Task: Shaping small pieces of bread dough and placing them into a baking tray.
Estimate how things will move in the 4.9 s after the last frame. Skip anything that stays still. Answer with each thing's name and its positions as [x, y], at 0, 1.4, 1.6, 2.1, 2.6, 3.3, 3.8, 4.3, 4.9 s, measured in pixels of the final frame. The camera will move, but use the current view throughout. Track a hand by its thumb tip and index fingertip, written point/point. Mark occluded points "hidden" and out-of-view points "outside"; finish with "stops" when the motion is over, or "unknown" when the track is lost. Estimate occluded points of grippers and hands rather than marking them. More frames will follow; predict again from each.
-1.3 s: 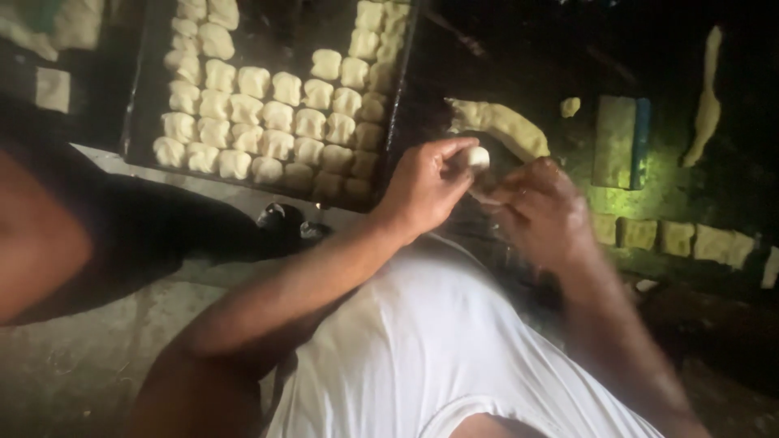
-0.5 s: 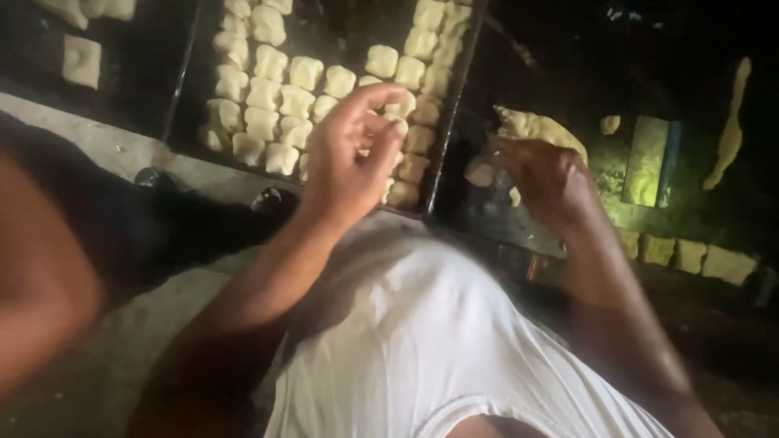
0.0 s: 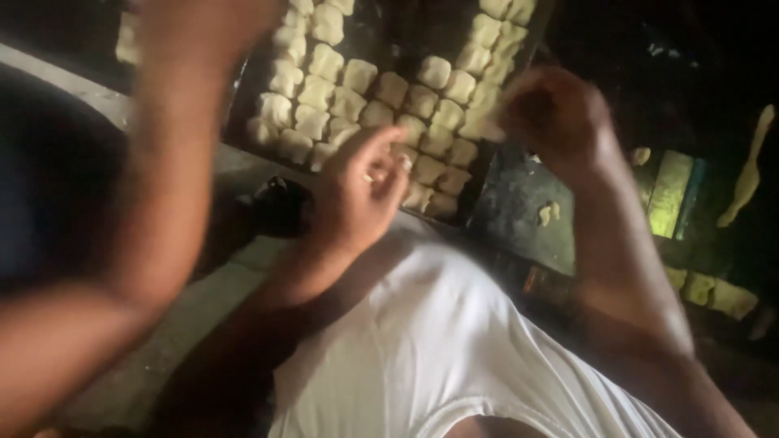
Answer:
small dough piece: [484, 127] hidden [369, 58] stops
small dough piece: hidden [626, 268] [626, 268] [515, 180] [524, 205] [549, 218] [532, 219] [528, 174] [462, 173]
left hand: [407, 160]/[405, 128] [431, 98]/[425, 67] [481, 127]/[486, 103] [528, 188]/[528, 188] [552, 216]/[546, 215] [552, 218]/[549, 212] [528, 239]/[541, 208] [530, 176]/[529, 155] [461, 184]/[466, 175]
right hand: [500, 121]/[507, 100] [697, 225]/[683, 213] [643, 253]/[647, 242] [542, 213]/[549, 200] [545, 210]/[555, 192] [555, 214]/[556, 196] [544, 220]/[558, 210] [550, 262]/[542, 248] [471, 218]/[471, 212]

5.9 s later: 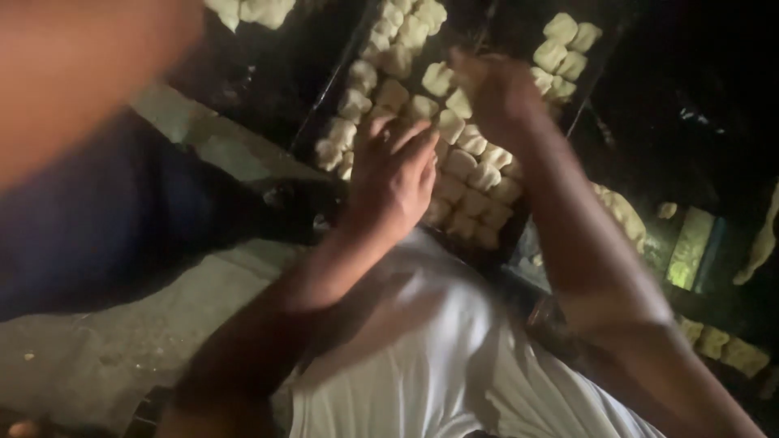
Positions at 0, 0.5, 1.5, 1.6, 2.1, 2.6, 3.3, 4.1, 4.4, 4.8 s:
small dough piece: hidden hidden [659, 321] [649, 324] [604, 220] [593, 238] [594, 251] [604, 259] [592, 280] [572, 261]
tiny dough scrap: [667, 211] [667, 211] [667, 211] [667, 211] [719, 220] [644, 271] hidden hidden hidden hidden
left hand: [432, 151]/[434, 126] [464, 81]/[471, 83] [578, 191]/[596, 173] [617, 274]/[638, 249] [608, 223]/[608, 213] [593, 250]/[595, 243] [615, 256]/[619, 247] [615, 274]/[625, 263] [598, 281]/[588, 267] [574, 218]/[582, 166]
right hand: [462, 60]/[458, 63] [624, 220]/[625, 210] [666, 334]/[669, 327] [646, 336]/[648, 327] [668, 213]/[673, 211] [599, 266]/[604, 252] [602, 273]/[608, 268] [592, 293]/[616, 285] [621, 279]/[651, 262] [588, 252]/[592, 228]

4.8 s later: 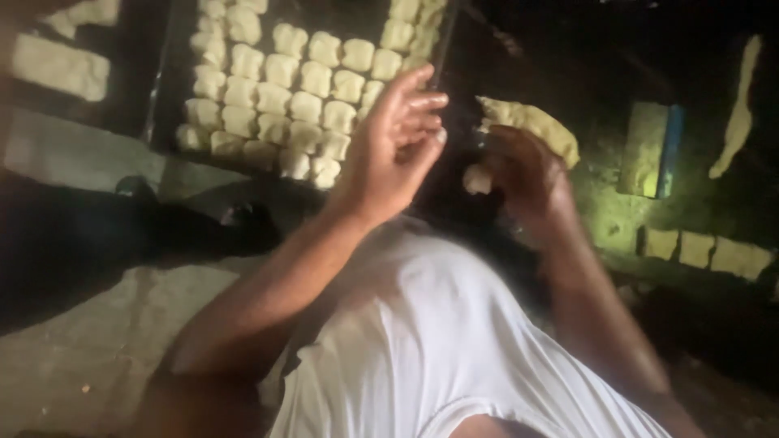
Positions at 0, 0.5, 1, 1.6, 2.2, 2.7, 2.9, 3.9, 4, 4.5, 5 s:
small dough piece: [477, 179] [421, 123] [352, 6] [396, 29] [409, 22] [422, 14] stops
small dough piece: [660, 243] [660, 243] [660, 243] [660, 243] [678, 233] [550, 201] [569, 154] [536, 173] [545, 178] [523, 161] [549, 174]
left hand: [437, 128]/[423, 66] [242, 85]/[220, 42] [331, 45]/[326, 23] [394, 23]/[399, 14] [451, 25]/outside [570, 200]/[568, 198] [587, 153]/[592, 141] [547, 173]/[555, 147] [556, 178]/[562, 160] [523, 170]/[534, 165] [546, 184]/[529, 181]
right hand: [491, 164]/[489, 137] [435, 121]/[441, 90] [444, 61]/[443, 47] [562, 205]/[559, 196] [703, 244]/[717, 226] [604, 199]/[609, 186] [641, 167]/[647, 155] [614, 224]/[607, 216] [608, 207]/[609, 204] [525, 194]/[549, 160] [570, 171]/[567, 145]

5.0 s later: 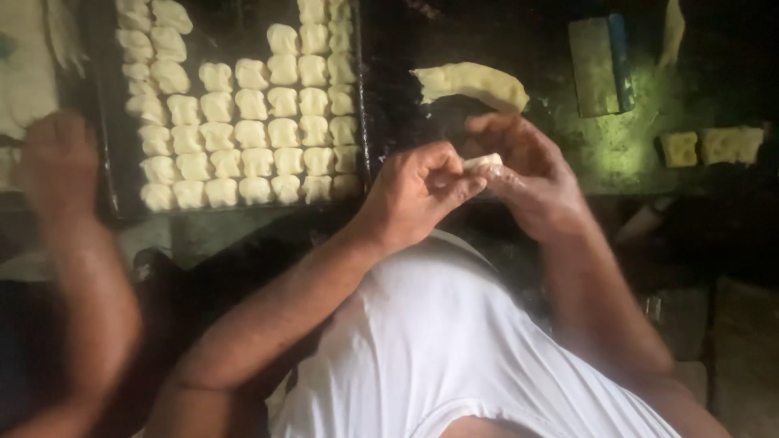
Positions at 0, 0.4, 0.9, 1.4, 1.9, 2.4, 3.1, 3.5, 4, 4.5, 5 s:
small dough piece: [481, 165] [483, 170] [473, 160] [465, 159] [463, 158] [461, 127] [462, 168] [427, 188] [265, 77] [237, 80] [237, 80]
long thin dough strip: [672, 33] [672, 33] [697, 31] [642, 48] [619, 111] [468, 63] [492, 161] stops
left hand: [471, 183]/[456, 183] [474, 176]/[484, 176] [477, 165]/[480, 150] [467, 165]/[469, 145] [470, 162]/[472, 146] [462, 129]/[455, 103] [471, 171]/[480, 162] [436, 188]/[440, 185] [293, 174]/[264, 137] [300, 126]/[295, 107] [301, 102]/[298, 75]
right hand: [489, 165]/[482, 136] [510, 176]/[506, 168] [676, 80]/[683, 64] [621, 136]/[615, 136] [682, 124]/[672, 118] [469, 186]/[460, 174] [480, 194]/[488, 176] [442, 158]/[439, 139] [309, 61]/[316, 55] [361, 25]/[341, 18] [610, 173]/[599, 159]

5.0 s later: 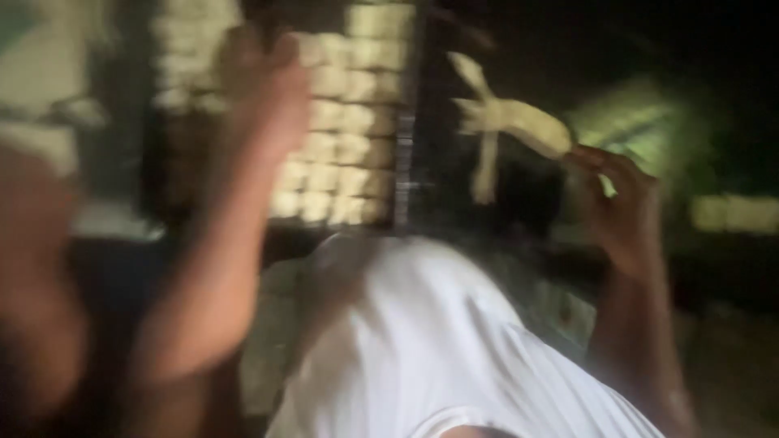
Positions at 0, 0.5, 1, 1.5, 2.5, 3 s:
small dough piece: [708, 213] [662, 190] [376, 101] [379, 118] [400, 168] [405, 166]
long thin dough strip: [487, 122] [487, 122] [394, 85] [379, 68] [363, 86] [363, 86]
left hand: [281, 78]/[278, 49] [431, 149]/[437, 125] [386, 113]/[387, 97] [389, 121]/[392, 110] [404, 157]/[404, 142] [426, 185]/[421, 156]
right hand: [586, 164]/[575, 149] [656, 199]/[671, 185] [412, 176]/[412, 152] [416, 212]/[401, 209] [444, 160]/[445, 153] [444, 144]/[435, 133]

